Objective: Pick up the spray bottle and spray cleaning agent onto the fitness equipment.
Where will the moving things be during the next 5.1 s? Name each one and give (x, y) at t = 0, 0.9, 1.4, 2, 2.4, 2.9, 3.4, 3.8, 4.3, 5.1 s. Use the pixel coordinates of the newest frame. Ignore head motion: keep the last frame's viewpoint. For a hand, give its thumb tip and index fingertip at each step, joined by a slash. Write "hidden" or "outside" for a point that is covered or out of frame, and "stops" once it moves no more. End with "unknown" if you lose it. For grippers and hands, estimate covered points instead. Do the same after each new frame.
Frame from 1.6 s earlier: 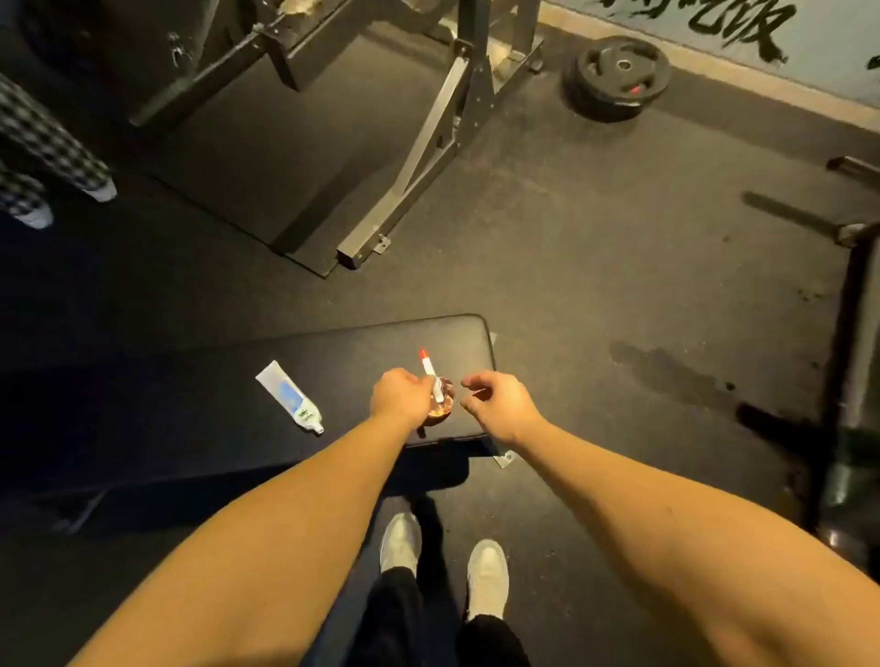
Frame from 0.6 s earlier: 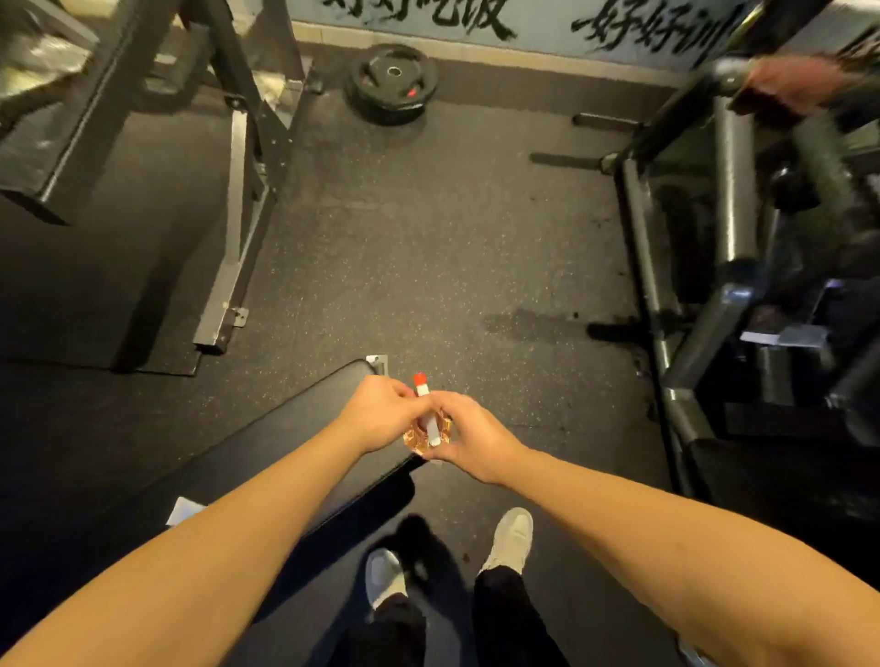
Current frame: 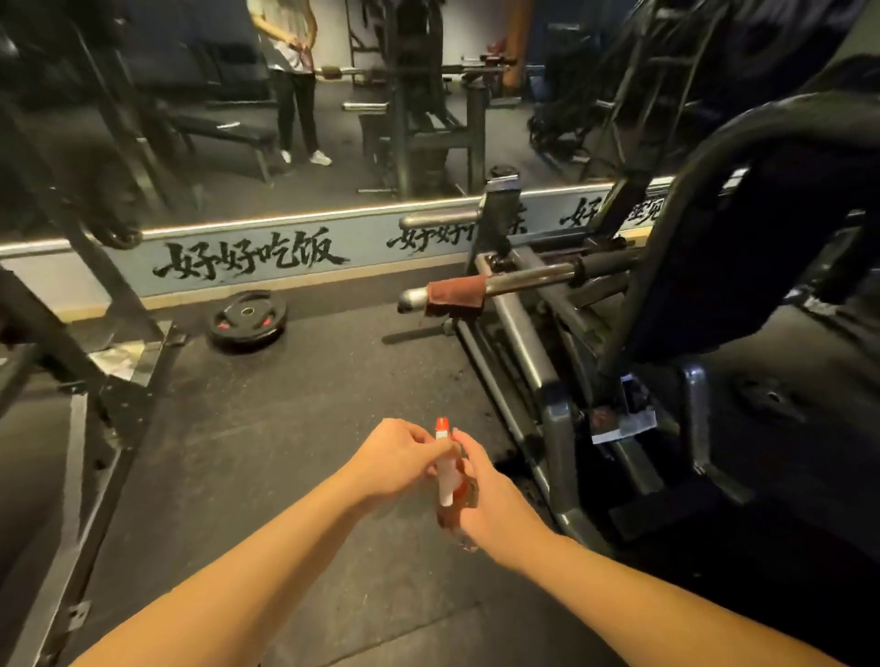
clear spray bottle with white and red nozzle: (454, 492) (513, 330) (529, 310) (619, 311) (584, 339) (465, 359) (449, 347) (471, 348) (461, 352) (456, 326)
reddish-brown cloth: (455, 294) (469, 284) (487, 265) (606, 289) (510, 369) (421, 402) (414, 402) hidden hidden hidden
left hand: (457, 439)/(445, 468) (463, 294)/(457, 278) (483, 269)/(474, 265) (600, 286)/(627, 283) (597, 358)/(594, 343) (482, 371)/(474, 357) (471, 367)/(452, 354) (488, 378)/(470, 345) (476, 382)/(464, 362) (467, 354)/(454, 321)
right hand: (449, 507)/(449, 431) (498, 307)/(508, 280) (524, 285)/(526, 280) (633, 272)/(627, 278) (580, 301)/(577, 305) (448, 308)/(445, 326) (432, 302)/(432, 312) (447, 313)/(463, 317) (447, 320)/(452, 329) (445, 299)/(448, 307)

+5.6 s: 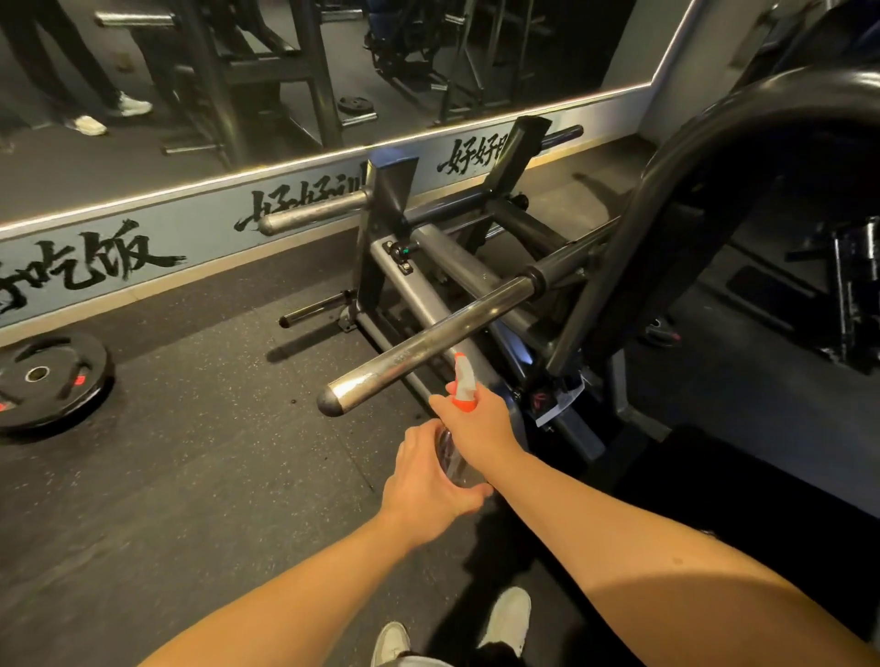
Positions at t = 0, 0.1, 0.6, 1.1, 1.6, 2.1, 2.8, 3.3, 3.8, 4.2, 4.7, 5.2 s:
clear spray bottle with white and red nozzle: (458, 435) (467, 428) (527, 382) (554, 349) (586, 336) (652, 299) (773, 307) outside outside outside outside outside
left hand: (493, 491)/(453, 425) (502, 482)/(465, 419) (561, 428)/(524, 374) (585, 388)/(549, 348) (611, 374)/(587, 327) (672, 351)/(668, 297) (800, 393)/(780, 292) outside outside outside outside outside
right hand: (435, 397)/(444, 388) (445, 393)/(453, 382) (508, 354)/(513, 344) (541, 324)/(547, 316) (572, 310)/(582, 303) (641, 266)/(657, 256) (770, 261)/(799, 250) outside outside outside outside outside

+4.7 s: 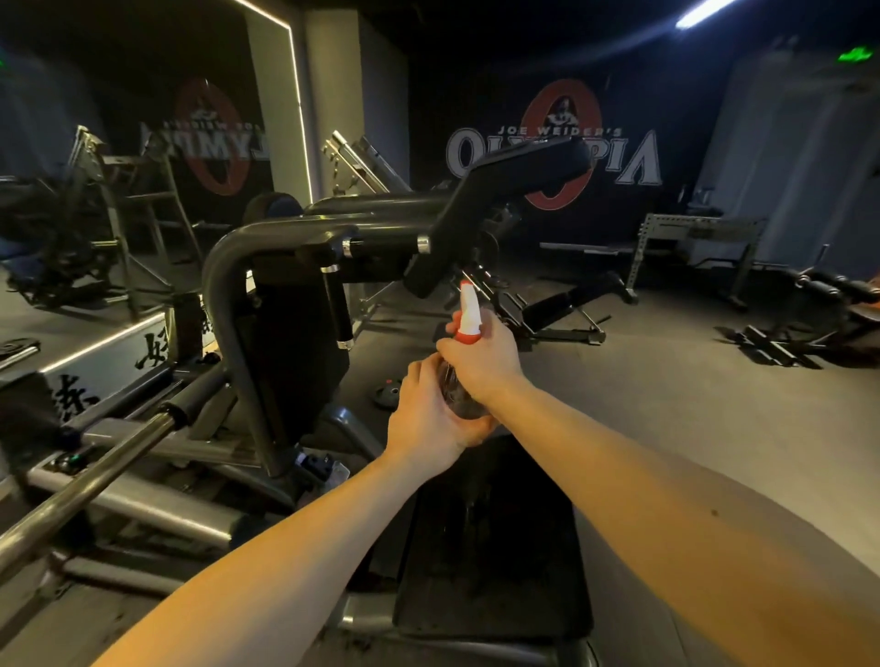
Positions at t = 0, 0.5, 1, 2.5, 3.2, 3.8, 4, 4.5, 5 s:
clear spray bottle with white and red nozzle: (463, 366) (504, 332) (526, 304) (599, 356) (683, 483) (658, 390) (668, 351) (623, 290) (554, 247)
left hand: (506, 416)/(450, 351) (535, 379)/(485, 320) (549, 342)/(511, 295) (622, 384)/(567, 351) (734, 513)/(658, 475) (691, 408)/(642, 383) (694, 366)/(651, 349) (644, 300)/(609, 288) (567, 261)/(544, 245)
right hand: (440, 341)/(453, 319) (482, 309)/(492, 293) (511, 287)/(520, 267) (593, 343)/(582, 321) (659, 469)/(643, 448) (647, 379)/(629, 367) (657, 343)/(653, 334) (621, 280)/(607, 280) (548, 241)/(544, 228)

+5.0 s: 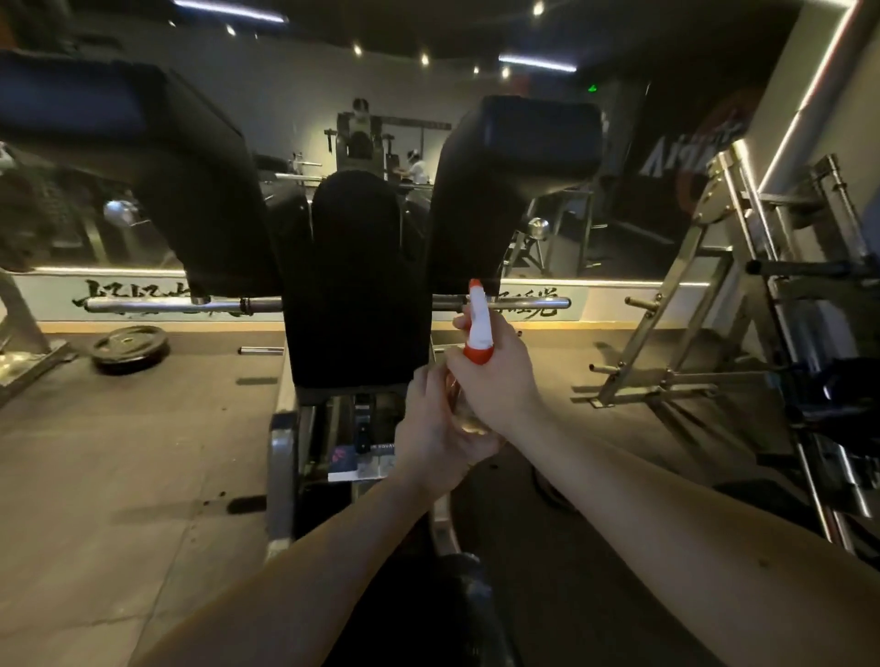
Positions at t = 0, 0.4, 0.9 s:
clear spray bottle with white and red nozzle: (473, 377) (513, 338) (525, 341)
left hand: (506, 434)/(455, 356) (544, 390)/(488, 322) (554, 390)/(496, 325)
right hand: (446, 350)/(458, 321) (493, 314)/(507, 272) (506, 319)/(520, 287)

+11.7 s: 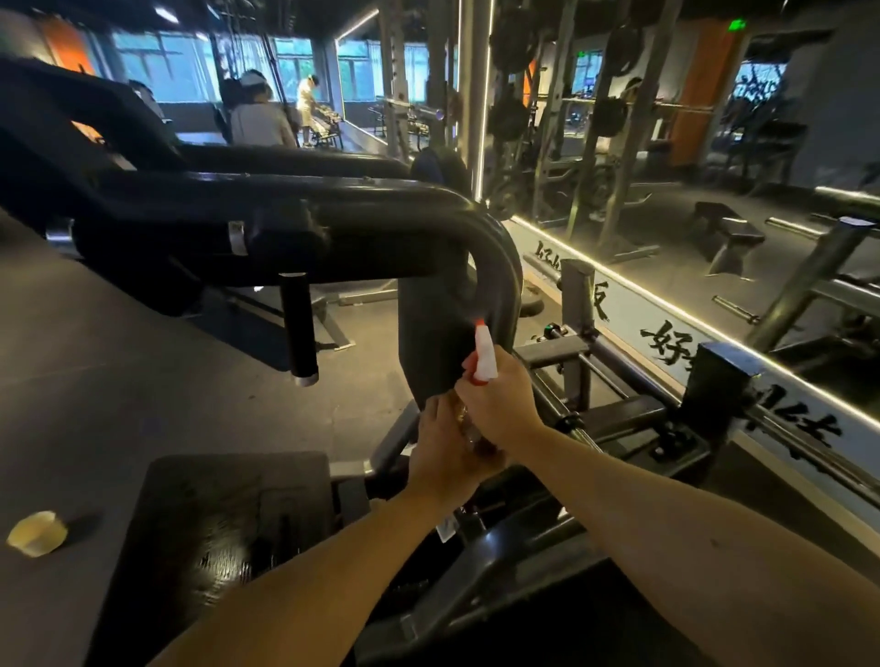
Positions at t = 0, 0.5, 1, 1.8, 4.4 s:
clear spray bottle with white and red nozzle: (480, 402) (495, 362) (430, 272) (485, 320) (591, 631)
right hand: (459, 377)/(467, 356) (470, 341)/(481, 302) (393, 259)/(388, 196) (456, 299)/(469, 237) (591, 593)/(603, 591)

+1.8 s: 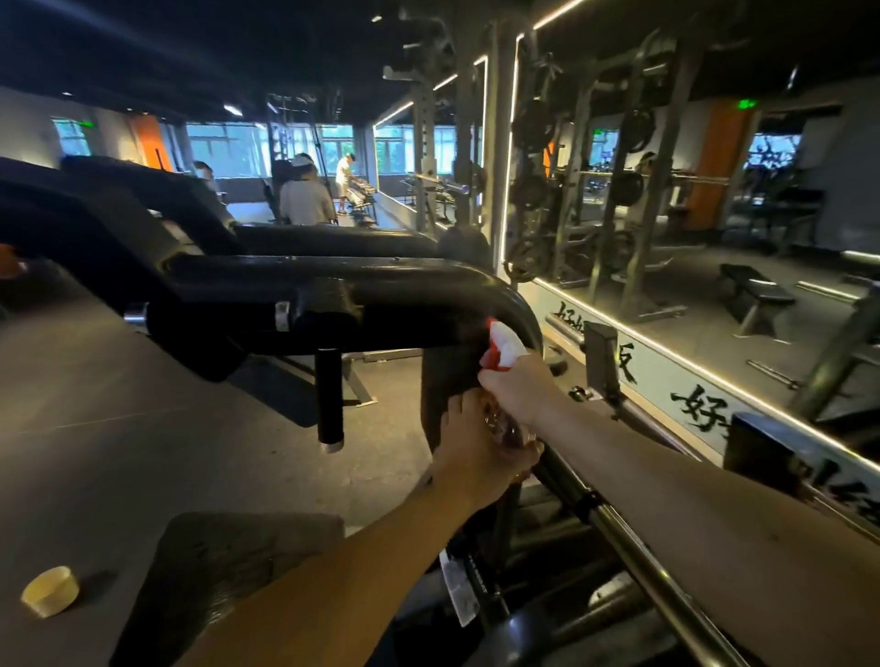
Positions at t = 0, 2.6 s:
clear spray bottle with white and red nozzle: (507, 392) outside
right hand: (479, 372)/(493, 313) outside

